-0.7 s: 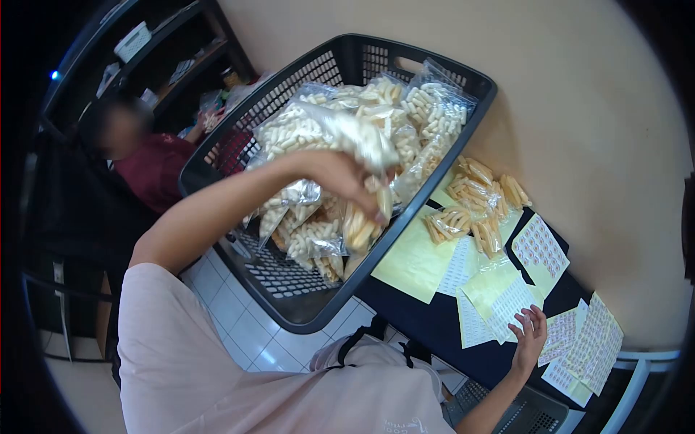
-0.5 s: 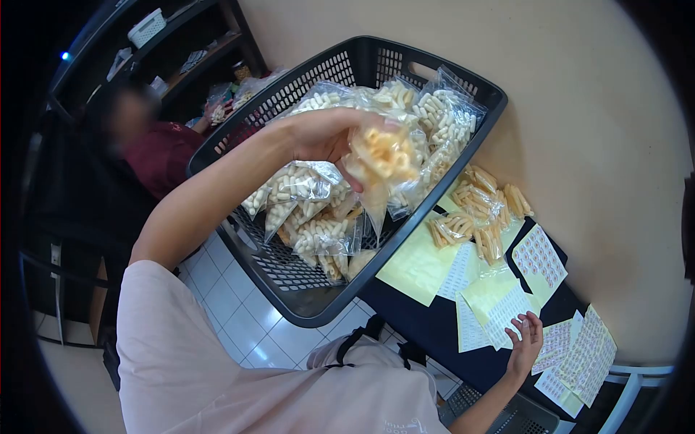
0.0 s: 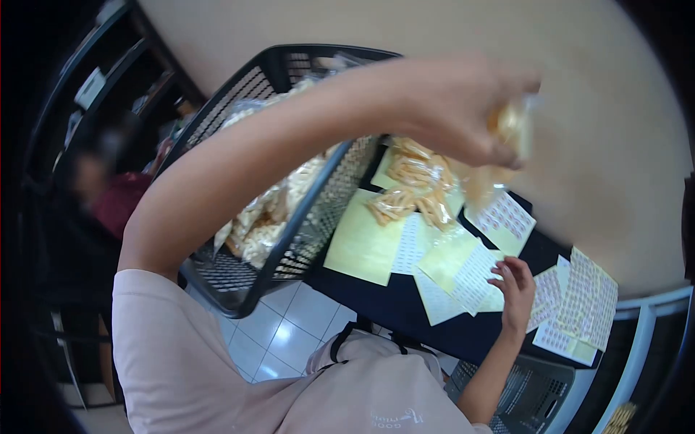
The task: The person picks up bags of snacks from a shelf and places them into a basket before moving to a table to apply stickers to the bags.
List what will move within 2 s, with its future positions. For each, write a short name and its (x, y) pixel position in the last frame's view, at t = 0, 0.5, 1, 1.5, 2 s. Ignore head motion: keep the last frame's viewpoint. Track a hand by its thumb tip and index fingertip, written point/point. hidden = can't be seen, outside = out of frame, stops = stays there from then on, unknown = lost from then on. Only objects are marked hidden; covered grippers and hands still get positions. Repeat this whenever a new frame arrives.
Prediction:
clear bag of yellow snack sticks: (513, 128) (516, 211) (513, 253) (491, 297) (473, 323)
clear bag of yellow snack sticks: (483, 184) (448, 182) (430, 181) stops
left hand: (504, 152)/(510, 108) (449, 174)/(467, 154) (520, 274)/(516, 232) (491, 277)/(493, 278) (477, 302)/(476, 302)
right hand: (504, 269)/(504, 260) (507, 308)/(506, 302) (520, 275)/(515, 257) (504, 305)/(506, 288) (490, 312)/(491, 310)

